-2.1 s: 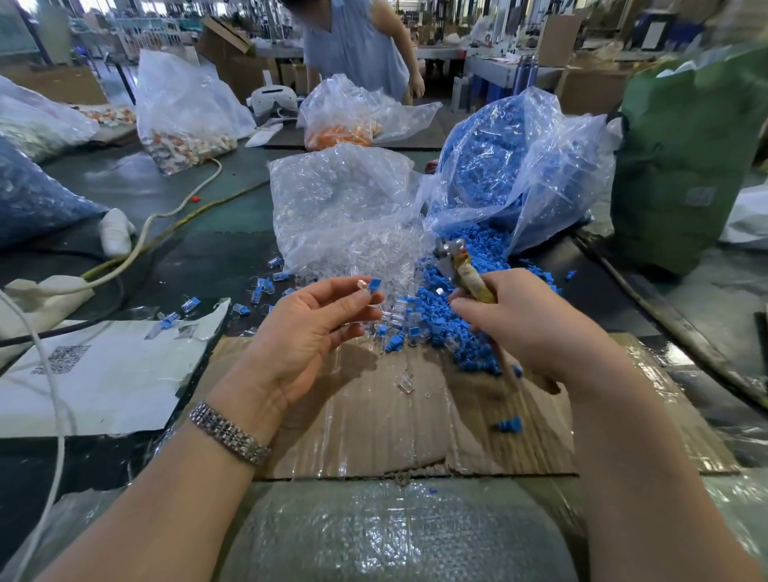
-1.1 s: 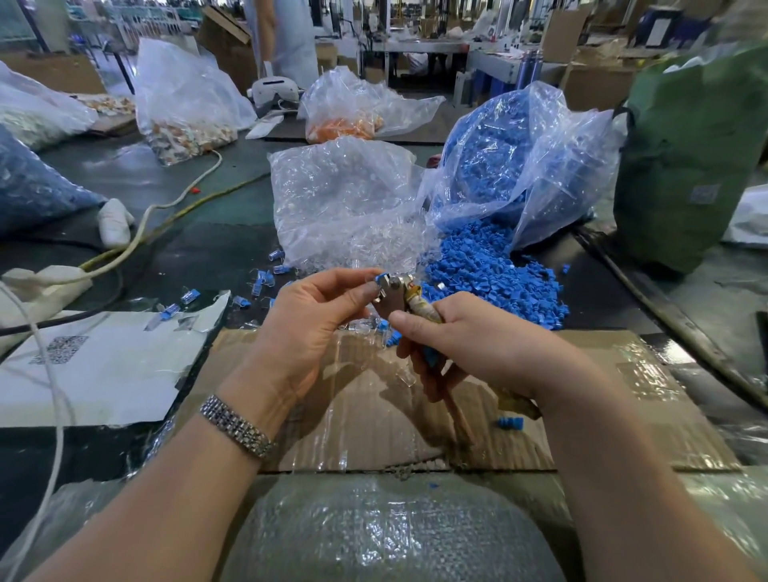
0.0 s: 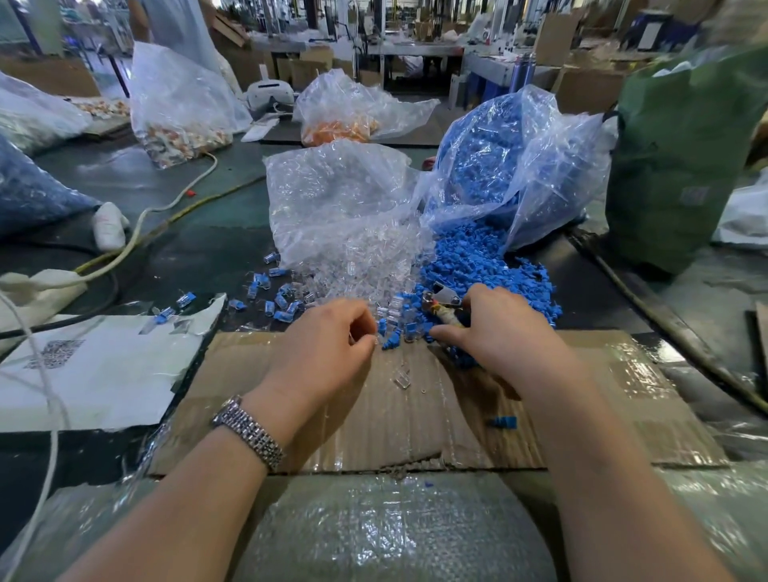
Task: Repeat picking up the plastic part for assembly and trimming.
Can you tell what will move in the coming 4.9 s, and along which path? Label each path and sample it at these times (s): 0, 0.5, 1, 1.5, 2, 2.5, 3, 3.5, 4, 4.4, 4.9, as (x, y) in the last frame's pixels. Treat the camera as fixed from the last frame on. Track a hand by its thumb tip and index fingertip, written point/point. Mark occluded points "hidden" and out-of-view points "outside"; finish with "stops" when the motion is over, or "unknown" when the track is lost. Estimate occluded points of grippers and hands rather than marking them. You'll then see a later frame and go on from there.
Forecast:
metal cutting pliers with taped handles: (454, 319) (472, 352) (472, 352) (472, 352) (472, 352) (472, 352) (454, 317) (439, 306) (421, 321) (416, 317) (450, 297)
small blue and clear plastic part: hidden (369, 321) (391, 322) (389, 327) (388, 320) (387, 311) (377, 297) (360, 272) (370, 286) (367, 284) (306, 293)
left hand: (373, 333)/(373, 336) (362, 333)/(356, 327) (377, 337)/(385, 324) (374, 345)/(393, 329) (381, 337)/(391, 322) (379, 327)/(391, 312) (373, 310)/(380, 296) (358, 288)/(362, 268) (370, 296)/(374, 278) (368, 294)/(374, 277) (304, 298)/(308, 289)
right hand: (425, 329)/(469, 310) (454, 363)/(450, 359) (420, 316)/(416, 315) (387, 318)/(385, 318) (396, 314)/(388, 312) (424, 291)/(435, 278) (451, 325)/(481, 334) (422, 325)/(411, 332) (398, 331)/(410, 359) (389, 319)/(395, 358) (455, 328)/(414, 317)

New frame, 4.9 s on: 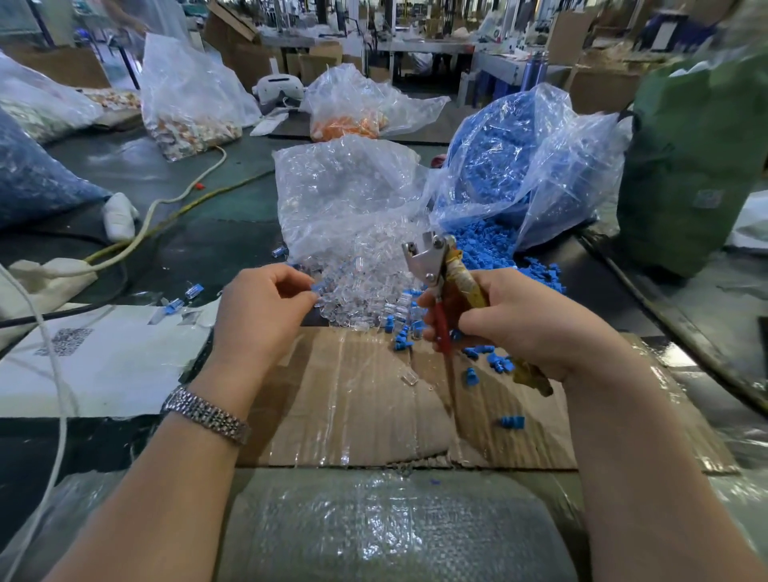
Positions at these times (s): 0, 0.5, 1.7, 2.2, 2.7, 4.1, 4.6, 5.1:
metal cutting pliers with taped handles: (463, 294) (495, 273) (522, 334) (522, 334) (522, 334) hidden (472, 321) (467, 299)
small blue and clear plastic part: hidden hidden hidden (362, 327) (382, 298) (396, 299) (389, 290) (377, 272)
left hand: (314, 292)/(318, 284) (360, 306)/(370, 298) (391, 331)/(385, 316) (370, 329)/(370, 319) (379, 304)/(379, 298) (389, 314)/(401, 302) (382, 305)/(391, 290) (370, 288)/(378, 271)
right hand: (465, 326)/(424, 314) (473, 281)/(457, 284) (402, 344)/(396, 336) (419, 315)/(417, 318) (416, 286)/(412, 285) (405, 304)/(399, 297) (456, 331)/(497, 329) (435, 310)/(435, 338)

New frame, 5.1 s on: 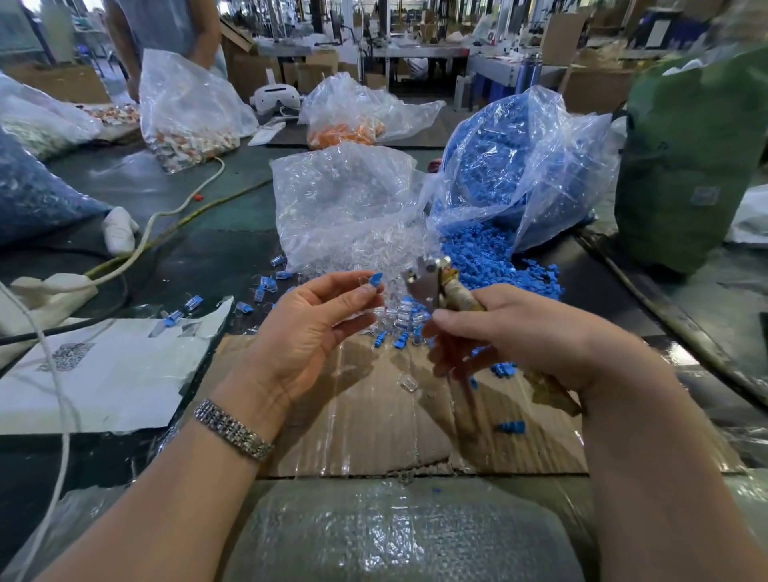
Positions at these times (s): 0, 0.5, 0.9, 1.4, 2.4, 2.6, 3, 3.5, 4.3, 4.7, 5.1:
metal cutting pliers with taped handles: (463, 305) (439, 325) (433, 320) (467, 304) (478, 359) (478, 359) (478, 359) (478, 359) (472, 340) (474, 308) (442, 316)
small blue and clear plastic part: (373, 280) (383, 284) (380, 282) (279, 305) hidden hidden hidden hidden hidden hidden hidden
small blue and clear plastic part: hidden hidden hidden hidden hidden hidden (405, 356) (408, 314) (394, 306) (377, 286) (371, 278)
left hand: (366, 295)/(374, 278) (375, 300)/(382, 280) (373, 294)/(380, 276) (281, 306)/(288, 301) (400, 340)/(387, 341) (437, 373)/(390, 368) (409, 364)/(412, 350) (400, 333)/(403, 314) (389, 321)/(393, 301) (371, 302)/(380, 282) (365, 295)/(371, 273)
right hand: (431, 316)/(433, 344) (406, 332)/(411, 359) (392, 320)/(413, 365) (445, 315)/(476, 323) (445, 344)/(443, 341) (437, 326)/(444, 327) (420, 315)/(420, 313) (416, 307)/(415, 307) (451, 339)/(501, 332) (465, 314)/(489, 334) (414, 334)/(416, 353)

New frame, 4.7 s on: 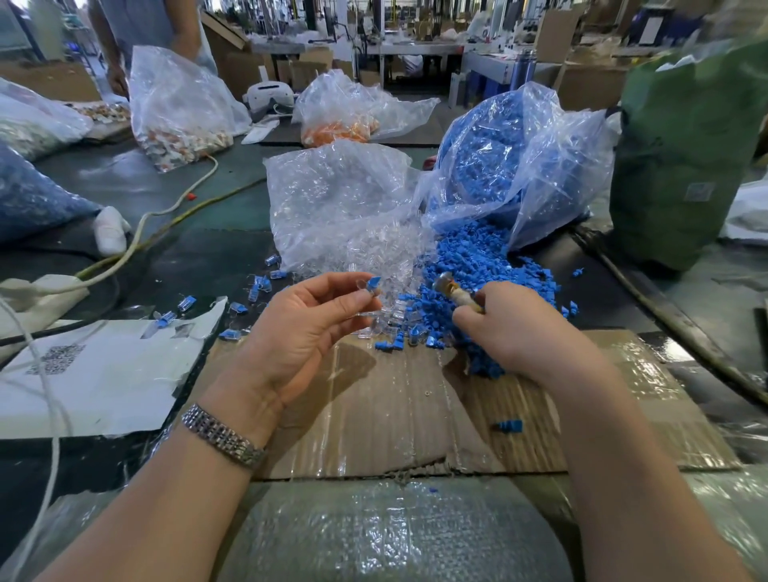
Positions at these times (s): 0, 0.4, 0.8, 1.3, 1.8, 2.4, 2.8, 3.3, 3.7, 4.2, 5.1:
metal cutting pliers with taped handles: (468, 306) (436, 314) (426, 319) (439, 303) (471, 312) (457, 318) (457, 318) (457, 318) (457, 318) (457, 318) hidden
small blue and clear plastic part: (371, 284) (364, 276) (372, 285) (345, 274) hidden hidden hidden hidden hidden hidden hidden
left hand: (364, 301)/(374, 280) (358, 294)/(364, 272) (369, 297)/(376, 275) (346, 286)/(347, 268) (365, 324)/(376, 315) (408, 335)/(414, 310) (422, 348)/(410, 341) (399, 335)/(400, 330) (405, 331)/(392, 312) (388, 335)/(387, 325) (392, 328)/(395, 314)
right hand: (460, 312)/(484, 331) (408, 332)/(411, 352) (393, 326)/(406, 358) (408, 298)/(418, 337) (453, 322)/(490, 307) (429, 338)/(430, 329) (425, 342)/(428, 334) (433, 315)/(445, 311) (395, 310)/(420, 319) (424, 380)/(411, 367) (397, 311)/(400, 309)

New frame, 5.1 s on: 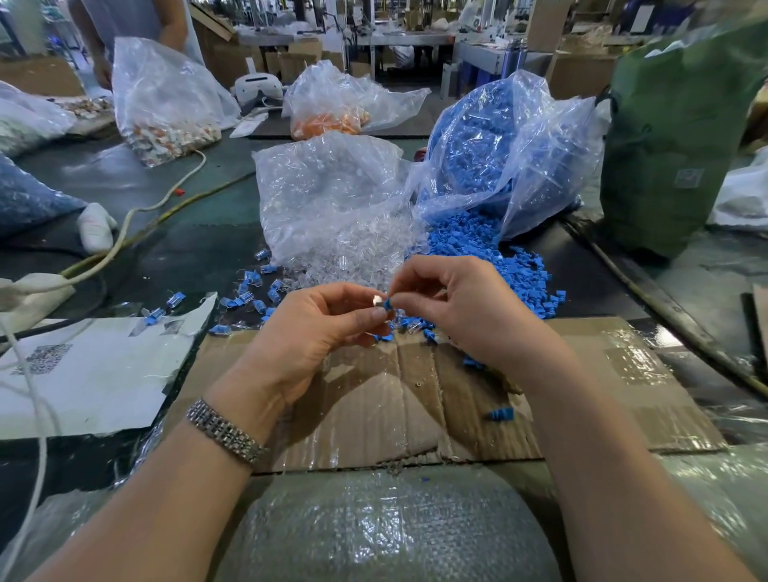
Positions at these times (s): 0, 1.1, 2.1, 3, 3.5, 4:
metal cutting pliers with taped handles: hidden (427, 310) (475, 279) (519, 329) stops
small blue and clear plastic part: (383, 304) (363, 274) (239, 286) hidden hidden hidden
left hand: (383, 319)/(387, 305) (360, 289)/(363, 270) (247, 287)/(255, 276) (366, 325)/(362, 323) (363, 323)/(362, 297) (370, 316)/(367, 285)
right hand: (388, 302)/(391, 300) (400, 326)/(406, 348) (447, 282)/(481, 305) (395, 310)/(403, 291) (386, 297)/(382, 297) (377, 294)/(379, 291)

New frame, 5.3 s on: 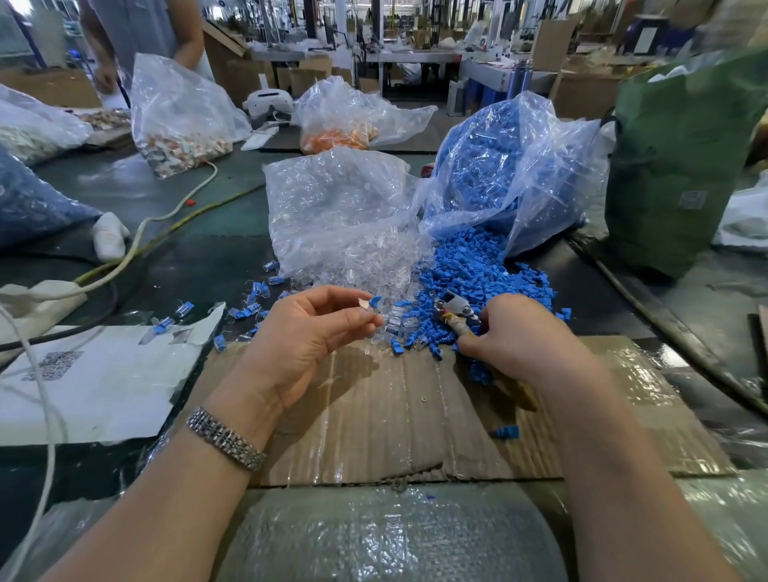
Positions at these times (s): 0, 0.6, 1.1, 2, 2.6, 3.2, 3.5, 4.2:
metal cutting pliers with taped handles: (466, 332) (432, 327) (422, 330) (478, 320) (479, 342) hidden hidden hidden
small blue and clear plastic part: (371, 304) (361, 285) (369, 297) hidden hidden hidden hidden hidden
left hand: (367, 318)/(370, 302) (359, 300)/(360, 281) (368, 306)/(371, 287) (368, 331)/(375, 322) (384, 341)/(389, 326) (394, 345)/(384, 351) (383, 325)/(376, 338) (387, 320)/(384, 326)
right hand: (454, 340)/(490, 343) (415, 348)/(406, 363) (385, 334)/(404, 375) (464, 331)/(496, 326) (442, 339)/(440, 330) (442, 327)/(441, 330) (437, 325)/(433, 327) (396, 316)/(394, 317)

